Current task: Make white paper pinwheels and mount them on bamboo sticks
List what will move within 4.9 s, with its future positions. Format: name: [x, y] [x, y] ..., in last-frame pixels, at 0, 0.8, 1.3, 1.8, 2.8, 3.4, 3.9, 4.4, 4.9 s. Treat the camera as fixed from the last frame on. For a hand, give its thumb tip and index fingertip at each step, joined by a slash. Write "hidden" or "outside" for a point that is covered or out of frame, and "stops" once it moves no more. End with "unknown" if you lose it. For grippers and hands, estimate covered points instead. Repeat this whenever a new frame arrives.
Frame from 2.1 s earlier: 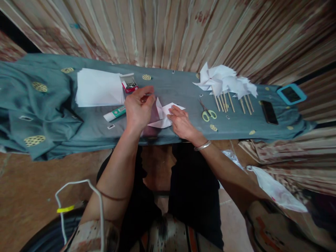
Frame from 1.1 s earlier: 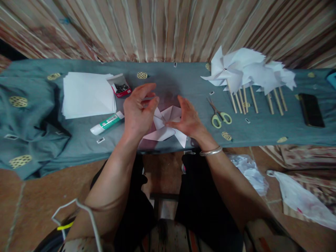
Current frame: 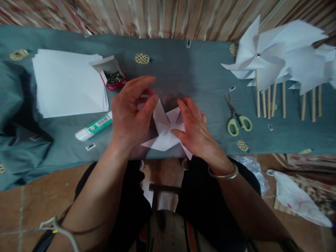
white paper pinwheel: [170, 129] [173, 128] [173, 128] [173, 129] [177, 122] [176, 122] [177, 121] [174, 125] [173, 124]
left hand: [160, 97]/[159, 82] [158, 101]/[156, 87] [160, 107]/[153, 91] [157, 121]/[149, 97] [172, 136]/[176, 129] [172, 134]/[176, 133] [172, 133]/[177, 132] [165, 133]/[170, 129] [161, 137]/[166, 131]
right hand: [172, 128]/[175, 100] [178, 123]/[185, 96] [195, 117]/[200, 101] [185, 128]/[195, 111] [191, 137]/[179, 126] [188, 137]/[177, 126] [189, 133]/[177, 124] [189, 137]/[174, 130] [182, 137]/[171, 131]

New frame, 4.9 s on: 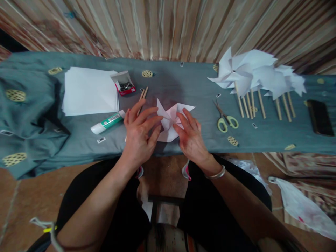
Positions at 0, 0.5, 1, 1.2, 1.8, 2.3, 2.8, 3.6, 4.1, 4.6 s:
white paper pinwheel: [172, 121] [172, 122] [171, 121] [171, 121] [172, 122] [183, 109] [181, 118] [179, 119] stops
left hand: [162, 126]/[166, 122] [159, 119]/[160, 111] [156, 117]/[158, 109] [154, 119]/[156, 110] [150, 119]/[151, 109] [150, 119]/[152, 104] [138, 108]/[137, 95] [79, 93]/[78, 82] [61, 96]/[66, 83] [59, 100]/[68, 85]
right hand: [180, 132]/[170, 128] [183, 131]/[173, 126] [182, 129]/[171, 122] [179, 129]/[170, 123] [181, 128]/[170, 123] [193, 112]/[185, 105] [194, 110]/[191, 107] [145, 113]/[146, 116] [125, 87]/[126, 88] [121, 89]/[127, 88]

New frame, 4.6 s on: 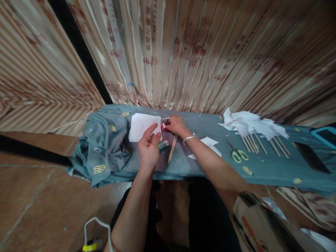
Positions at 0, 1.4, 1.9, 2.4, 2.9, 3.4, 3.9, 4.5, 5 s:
metal thumbtack: hidden hidden hidden [182, 127] [198, 138] [212, 142] [228, 148] hidden hidden
left hand: [160, 133]/[158, 125] [172, 131]/[169, 124] [176, 131]/[172, 124] [182, 134]/[178, 128] [203, 138]/[196, 135] [177, 124]/[176, 122] [167, 122]/[169, 119] [199, 146]/[198, 147] [204, 146]/[192, 131]
right hand: [166, 126]/[168, 125] [166, 124]/[166, 125] [166, 124]/[164, 126] [182, 125]/[180, 126] [200, 136]/[198, 137] [213, 140]/[211, 139] [232, 146]/[227, 145] [230, 156]/[228, 158] [230, 155]/[227, 156]

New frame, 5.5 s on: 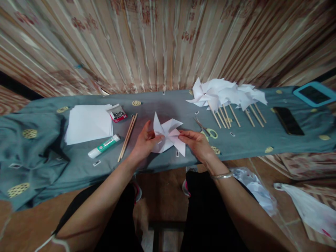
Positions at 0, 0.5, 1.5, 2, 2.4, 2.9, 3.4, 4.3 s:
left hand: [164, 136]/[155, 121] [164, 138]/[162, 133] [169, 135]/[168, 120] [170, 136]/[167, 122] [169, 137]/[168, 121] [171, 136]/[170, 122] [172, 137]/[171, 122] [172, 138]/[169, 126]
right hand: [178, 137]/[179, 136] [179, 139]/[180, 138] [175, 137]/[171, 136] [174, 136]/[172, 137] [174, 137]/[173, 137] [174, 137]/[173, 137] [174, 136]/[179, 123] [173, 138]/[186, 117]

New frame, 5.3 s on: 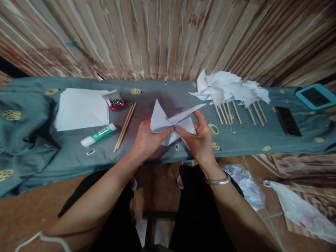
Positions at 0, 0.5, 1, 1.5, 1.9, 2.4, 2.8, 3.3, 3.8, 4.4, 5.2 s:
white paper pinwheel: [174, 126] [174, 127] [174, 127] [174, 128] [173, 128] [173, 131] [177, 130] [180, 133] [181, 150] [206, 173] [224, 172]
bamboo stick: [127, 125] [127, 125] [127, 125] [127, 125] [127, 125] [127, 125] [125, 126] [127, 122] [148, 126] [170, 140] [177, 148]
metal thumbtack: [174, 128] [174, 128] [174, 128] [174, 129] [174, 129] [173, 132] [178, 130] [181, 134] hidden hidden hidden
left hand: [172, 129]/[169, 126] [174, 129]/[169, 126] [173, 129]/[168, 126] [174, 130]/[170, 127] [173, 131]/[169, 127] [174, 139]/[172, 134] [129, 116]/[132, 110] [131, 113]/[133, 115] [157, 121]/[154, 119] [187, 135]/[181, 130] [197, 147]/[192, 146]
right hand: [175, 128]/[189, 108] [175, 128]/[187, 111] [174, 128]/[185, 114] [175, 128]/[186, 111] [175, 129]/[185, 111] [173, 132]/[180, 116] [179, 130]/[186, 116] [183, 133]/[189, 117] [184, 155]/[194, 123] [211, 163]/[287, 123] [225, 163]/[313, 130]

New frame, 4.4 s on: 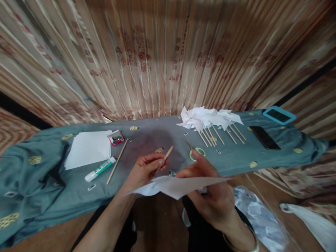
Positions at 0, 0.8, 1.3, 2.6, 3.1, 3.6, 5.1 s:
white paper pinwheel: [174, 186] [184, 184] [176, 190] [176, 186] [181, 179] [180, 174] [174, 195]
bamboo stick: [159, 167] [165, 173] [160, 176] [161, 181] [164, 178] hidden [153, 188]
left hand: [168, 162]/[166, 158] [176, 170]/[175, 170] [171, 172]/[169, 173] [173, 176]/[172, 179] [170, 176]/[175, 173] [171, 175]/[173, 177] [159, 184]/[169, 181]
right hand: [185, 181]/[197, 152] [193, 180]/[208, 155] [185, 185]/[193, 159] [187, 183]/[194, 158] [185, 175]/[188, 153] [184, 171]/[185, 155] [182, 186]/[175, 180]

